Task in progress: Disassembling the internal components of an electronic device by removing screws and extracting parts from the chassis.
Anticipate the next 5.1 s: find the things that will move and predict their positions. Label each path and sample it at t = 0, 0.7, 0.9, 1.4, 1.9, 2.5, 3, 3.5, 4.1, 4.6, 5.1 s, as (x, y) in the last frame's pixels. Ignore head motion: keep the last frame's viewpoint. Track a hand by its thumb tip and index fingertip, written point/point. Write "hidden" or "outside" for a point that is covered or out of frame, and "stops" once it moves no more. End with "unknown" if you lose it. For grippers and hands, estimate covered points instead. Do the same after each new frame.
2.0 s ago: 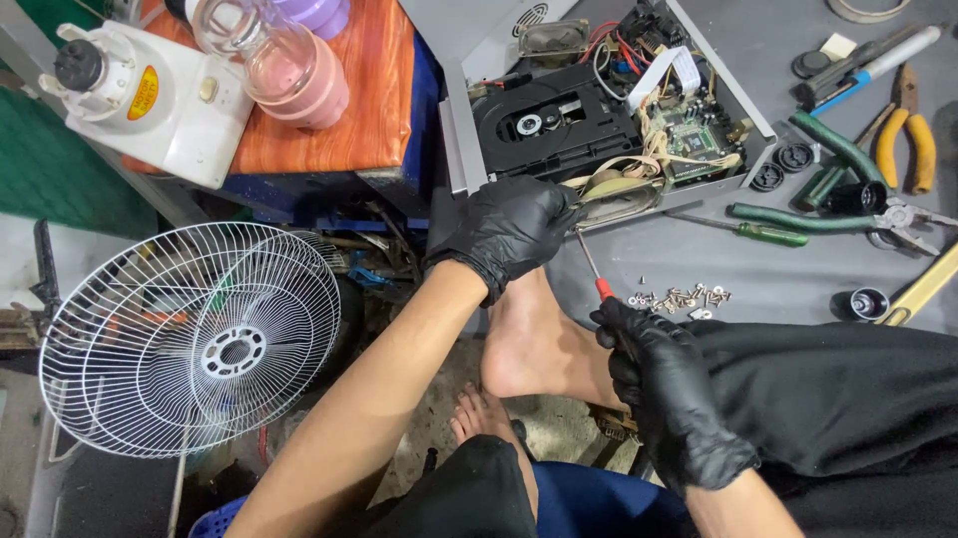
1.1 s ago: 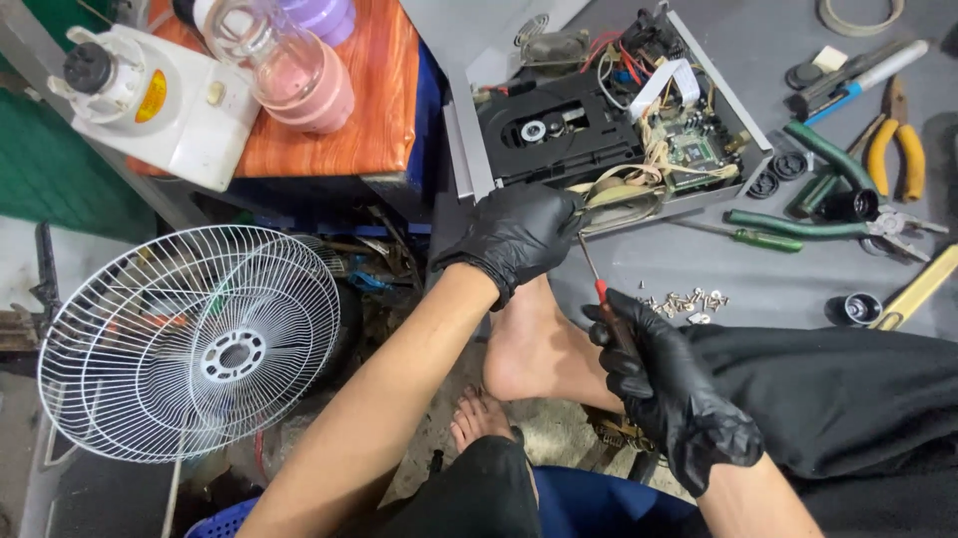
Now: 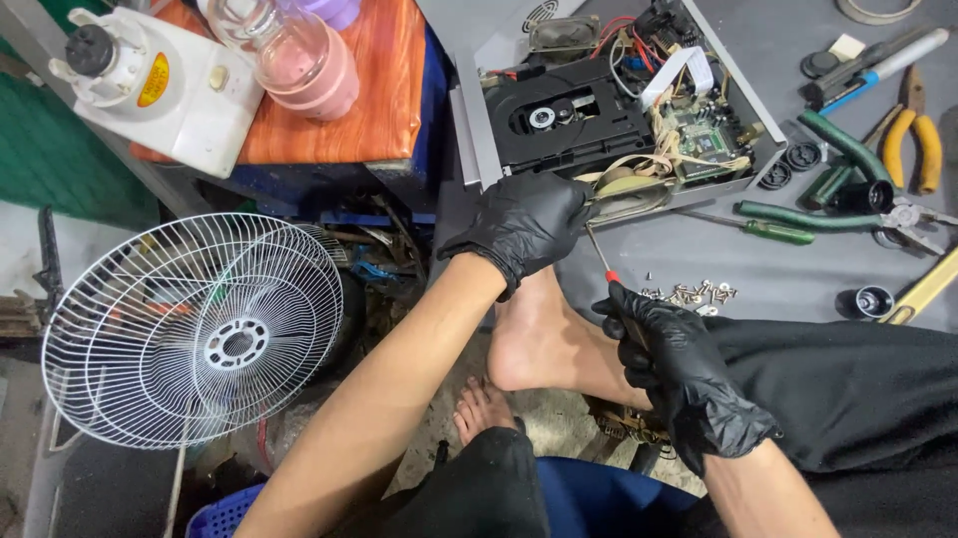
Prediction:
screwdriver with brown handle and red collar: (614, 281) (624, 290) (617, 289) (621, 283) (617, 286) (618, 286) (617, 285) (624, 292) (632, 282) (637, 284) (630, 289)
left hand: (593, 218)/(560, 222) (591, 220)/(563, 214) (585, 230)/(558, 217) (582, 232)/(558, 198) (554, 227)/(558, 215) (580, 231)/(564, 195) (581, 232)/(567, 203) (575, 235)/(564, 211) (589, 230)/(566, 205) (589, 239)/(561, 208) (589, 228)/(561, 205)
right hand: (623, 282)/(614, 316) (618, 307)/(622, 319) (632, 287)/(619, 310) (612, 295)/(616, 319) (616, 299)/(610, 311) (629, 274)/(616, 301) (621, 281)/(617, 323) (636, 284)/(630, 313) (639, 300)/(637, 300) (668, 282)/(643, 304) (648, 285)/(634, 313)

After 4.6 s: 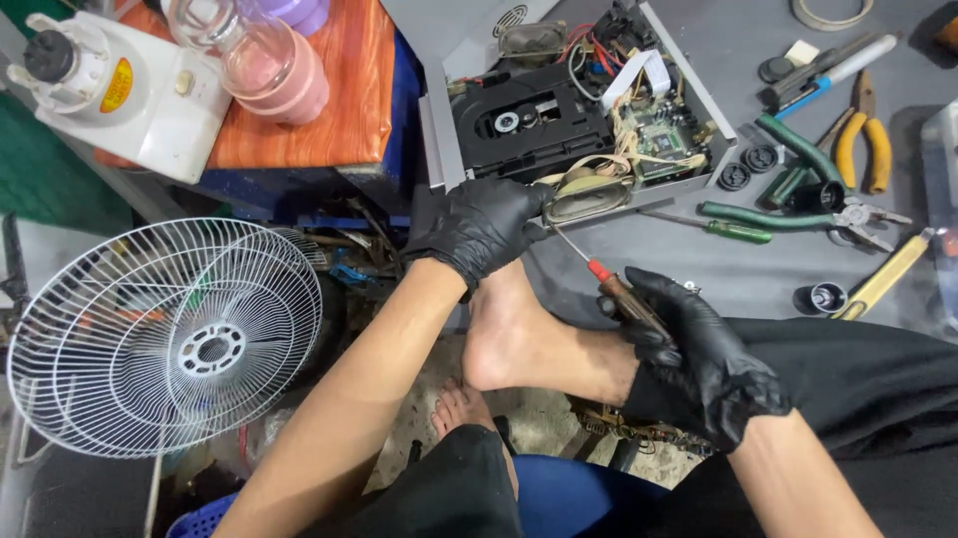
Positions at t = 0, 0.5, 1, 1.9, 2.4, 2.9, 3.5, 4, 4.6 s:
screwdriver with brown handle and red collar: (606, 279) (599, 285) (589, 283) (615, 296) (631, 309) (630, 308) (580, 291) (573, 289) (600, 282)
left hand: (561, 236)/(534, 205) (560, 225)/(534, 203) (550, 232)/(543, 192) (581, 280)/(617, 261) (597, 294)/(636, 266) (600, 297)/(625, 279) (526, 232)/(538, 181) (523, 209)/(527, 193) (530, 210)/(522, 200)
right hand: (635, 276)/(613, 299) (616, 280)/(603, 308) (596, 298)/(594, 314) (629, 320)/(642, 289) (649, 348)/(666, 314) (638, 349)/(661, 318) (600, 350)/(619, 348) (602, 332)/(580, 359) (599, 320)/(623, 320)

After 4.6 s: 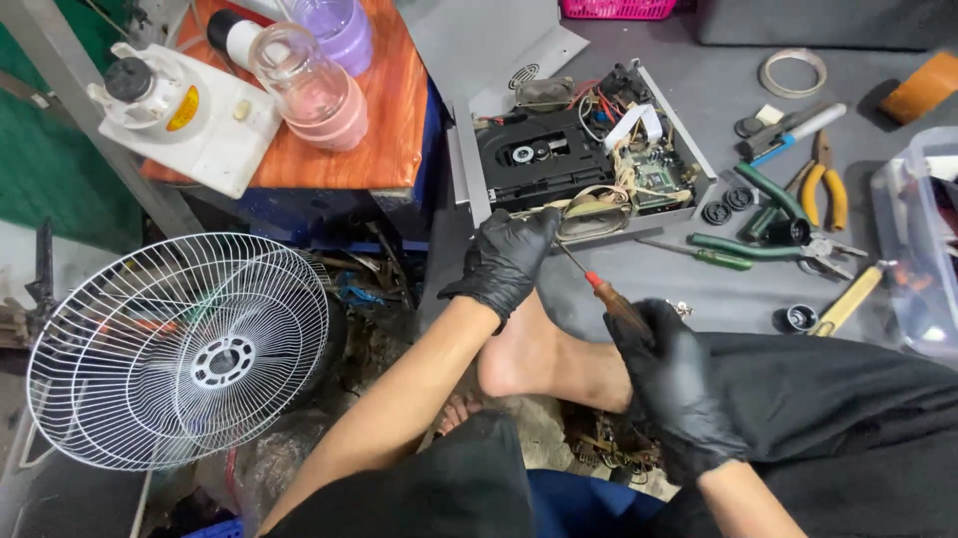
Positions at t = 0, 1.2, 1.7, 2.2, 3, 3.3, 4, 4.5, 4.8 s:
screwdriver with brown handle and red collar: (602, 288) (700, 283) (739, 274) (704, 260) (660, 214) stops
open silver DVD player chassis: (581, 157) (564, 161) (565, 162) (571, 176) (562, 166) (560, 165) (557, 166) (564, 177) (565, 174)
left hand: (542, 223)/(535, 216) (522, 251)/(529, 234) (536, 233)/(520, 245) (533, 239)/(499, 246) (518, 262)/(526, 253) (524, 271)/(522, 263) (514, 260)/(518, 232) (488, 222)/(484, 172) (475, 224)/(447, 169)
right hand: (601, 320)/(621, 323) (680, 288)/(733, 290) (564, 311)/(574, 293) (568, 325)/(576, 309) (574, 316)/(575, 305) (575, 310)/(576, 300) (564, 324)/(568, 308) stops

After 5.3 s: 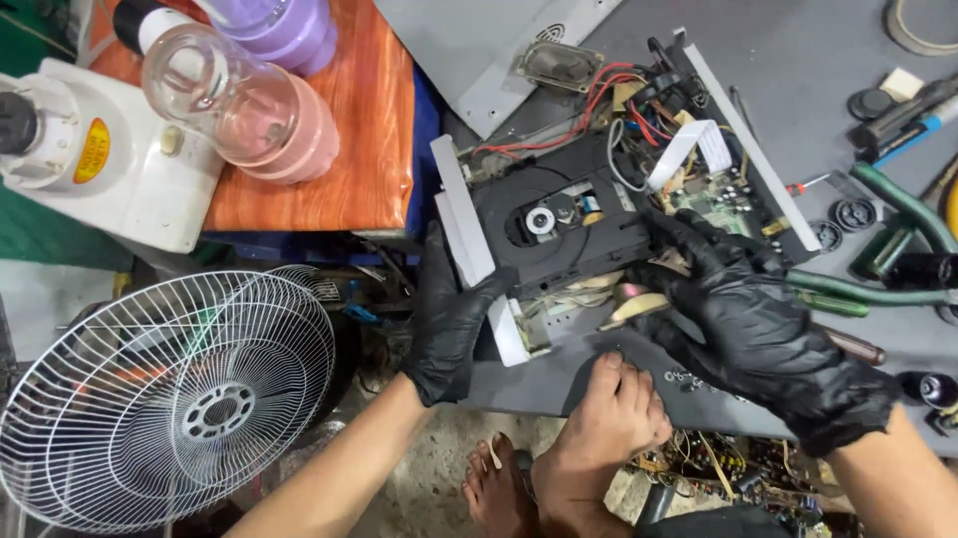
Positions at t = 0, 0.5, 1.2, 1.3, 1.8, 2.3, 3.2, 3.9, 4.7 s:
left hand: (500, 278)/(452, 215) (464, 267)/(451, 229) (461, 271)/(468, 239) (460, 271)/(469, 254) (470, 282)/(483, 258) (469, 281)/(480, 260) (462, 271)/(473, 243) (476, 267)/(465, 238) (470, 263)/(479, 239)
right hand: (653, 328)/(630, 273) (665, 339)/(651, 278) (628, 308)/(624, 220) (627, 310)/(625, 219) (628, 306)/(629, 211) (631, 296)/(652, 234) (629, 289)/(659, 229) (627, 263)/(645, 215) (633, 248)/(652, 204)

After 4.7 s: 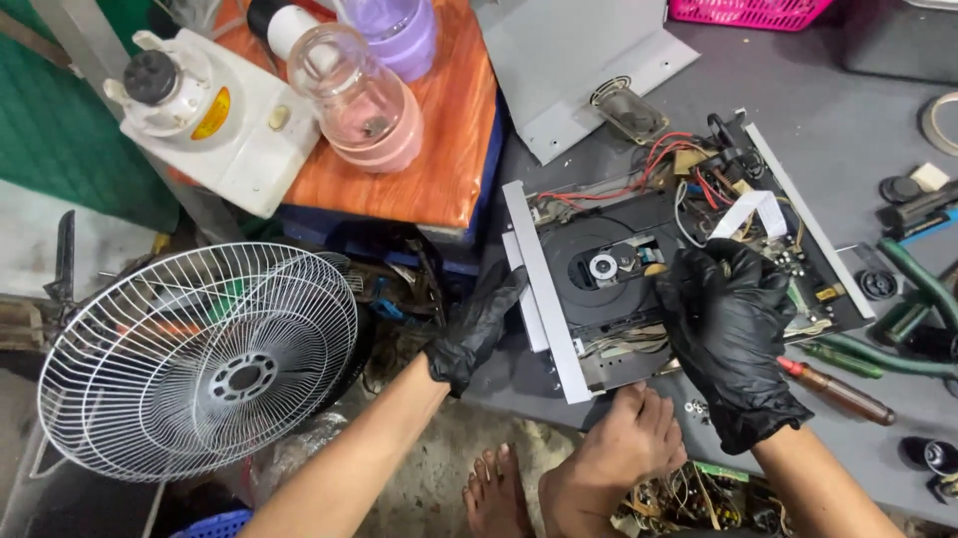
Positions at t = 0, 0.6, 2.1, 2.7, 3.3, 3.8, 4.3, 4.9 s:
open silver DVD player chassis: (677, 260) (673, 257) (677, 259) (681, 263) (668, 272) (661, 273) stops
left hand: (520, 281)/(523, 263) (518, 290)/(528, 278) (526, 284)/(535, 273) (519, 284)/(529, 280) (519, 295)/(523, 280) (514, 302)/(524, 290) (507, 304)/(516, 291) (510, 297)/(506, 255)
right hand: (669, 295)/(691, 260) (666, 306)/(699, 254) (668, 279)/(690, 256) (685, 255)/(704, 264) (769, 267)/(762, 232) (712, 278)/(696, 267) (722, 294)/(693, 271) (698, 310)/(700, 286)

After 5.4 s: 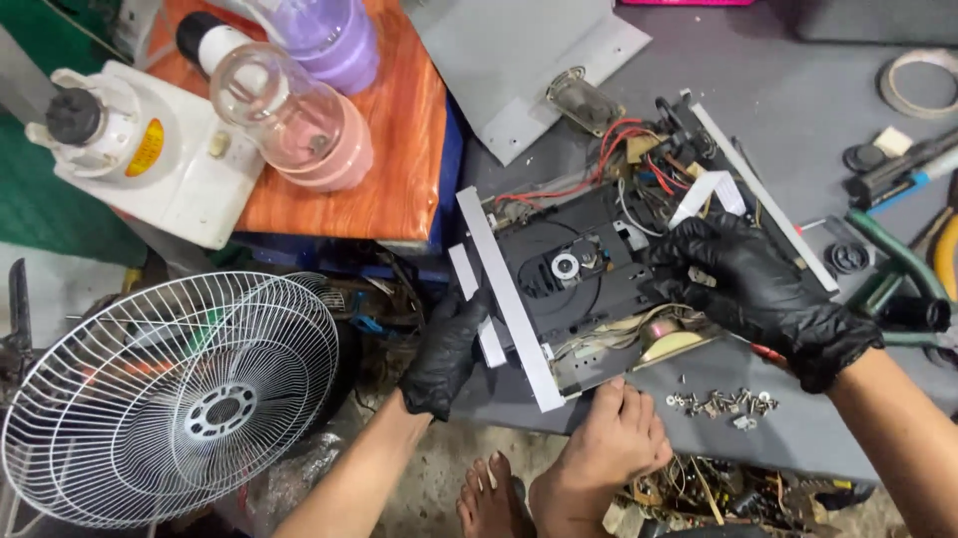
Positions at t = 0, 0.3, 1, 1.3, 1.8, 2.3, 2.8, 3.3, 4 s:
open silver DVD player chassis: (635, 254) (634, 252) (642, 250) (632, 252) (642, 252) (613, 248) (619, 253) stops
left hand: (487, 294)/(492, 265) (472, 295)/(482, 275) (425, 344)/(422, 320) (397, 318)/(412, 306) (413, 314)/(398, 277) (542, 341)/(526, 270) (538, 328)/(544, 277) (543, 330)/(547, 276) (542, 335)/(547, 275)
right hand: (675, 288)/(657, 257) (664, 296)/(641, 261) (668, 314)/(647, 281) (655, 312)/(630, 282) (656, 312)/(640, 279) (761, 352)/(760, 329) (744, 399)/(731, 377) (725, 402)/(727, 386) (733, 415)/(718, 393)

